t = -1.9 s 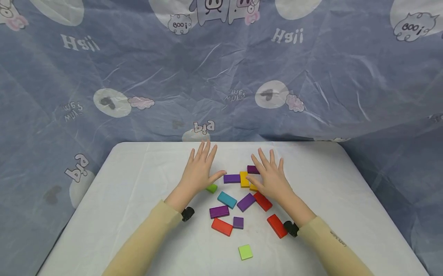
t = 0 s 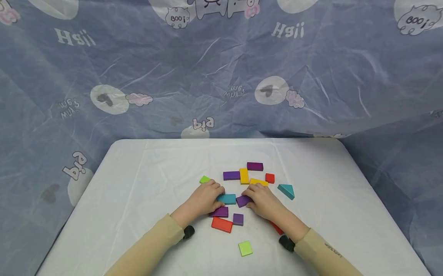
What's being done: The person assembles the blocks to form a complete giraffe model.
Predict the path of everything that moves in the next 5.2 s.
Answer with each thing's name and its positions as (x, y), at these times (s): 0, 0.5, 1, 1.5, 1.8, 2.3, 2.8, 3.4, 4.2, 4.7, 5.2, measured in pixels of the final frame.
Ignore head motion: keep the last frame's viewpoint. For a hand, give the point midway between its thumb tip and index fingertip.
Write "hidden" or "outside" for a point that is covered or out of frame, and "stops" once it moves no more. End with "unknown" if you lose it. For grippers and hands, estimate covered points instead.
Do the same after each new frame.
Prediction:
violet rectangular block: (244, 201) (243, 199) (243, 200) (242, 200) (243, 201) (243, 200) (243, 200) (242, 200) (245, 205) (244, 210) (246, 210)
dark purple rectangular block: (220, 212) (220, 212) (220, 212) (220, 212) (221, 213) (224, 213) (228, 210) stops
left hand: (229, 200) (229, 203) (229, 204) (229, 202) (218, 209) (216, 216) (221, 213) (232, 206) stops
right hand: (249, 201) (247, 201) (246, 201) (247, 202) (246, 202) (246, 202) (247, 202) (247, 202) (249, 207) (248, 212) (257, 198)

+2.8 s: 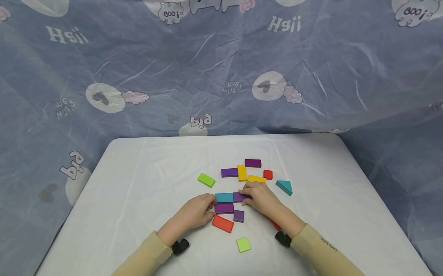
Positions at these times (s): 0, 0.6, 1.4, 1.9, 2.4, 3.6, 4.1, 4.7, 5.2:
violet rectangular block: (241, 197) (240, 197) (243, 202) (243, 207) stops
red rectangular block: hidden hidden hidden (260, 190) (258, 193) (245, 191) (242, 194) stops
left hand: (219, 210) (230, 203) stops
right hand: (245, 198) (245, 198) (247, 204) (247, 209) (255, 195) (253, 192) (246, 202) (247, 203) (250, 203)

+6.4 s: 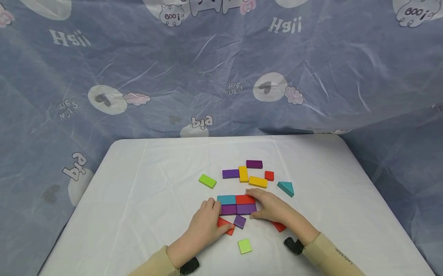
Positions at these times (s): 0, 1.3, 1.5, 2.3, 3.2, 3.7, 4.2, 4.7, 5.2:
purple square block: (239, 222) (239, 222) (239, 222) (239, 222) (241, 223) (241, 227) (226, 228) (222, 249) (222, 248)
left hand: (231, 219) (229, 232) (229, 228) (230, 224) (245, 223) (249, 227) (235, 229) (231, 252) (226, 251)

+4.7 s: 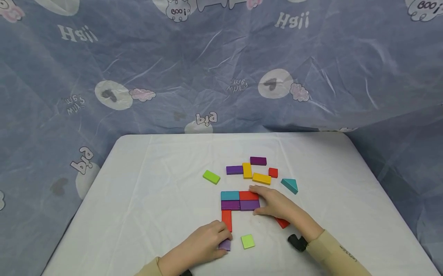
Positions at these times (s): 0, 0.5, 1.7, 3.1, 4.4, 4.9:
red rectangular block: (283, 223) (283, 223) (283, 223) (280, 217) (258, 225) (258, 222)
left hand: (234, 247) (230, 246) (232, 217) (232, 217) unknown
right hand: (256, 201) (256, 201) (256, 201) (278, 217) (262, 228) (260, 225)

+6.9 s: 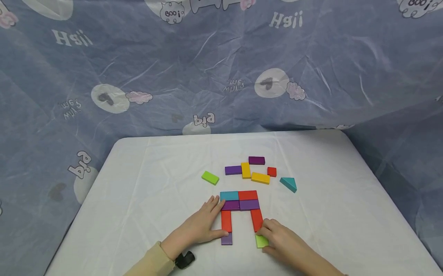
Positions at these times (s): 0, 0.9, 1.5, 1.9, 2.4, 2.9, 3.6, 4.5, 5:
yellow rectangular block: (260, 178) (260, 178) (260, 178) (260, 178) (258, 178) (262, 184) (264, 187) (262, 191) (262, 191)
right hand: (264, 246) (263, 242) (264, 217) (264, 184) (264, 180) (264, 183) (266, 189) stops

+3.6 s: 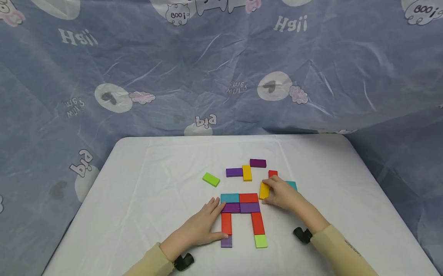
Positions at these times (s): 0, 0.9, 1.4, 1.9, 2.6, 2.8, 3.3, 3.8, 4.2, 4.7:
dark purple rectangular block: (258, 163) (258, 163) (258, 163) (258, 163) (258, 163) (258, 163) (258, 163) (257, 165) (259, 169) (261, 175)
right hand: (267, 193) (266, 196) (266, 195) (278, 177) (281, 177) (275, 171) (265, 163) (262, 165) (263, 167) (265, 172)

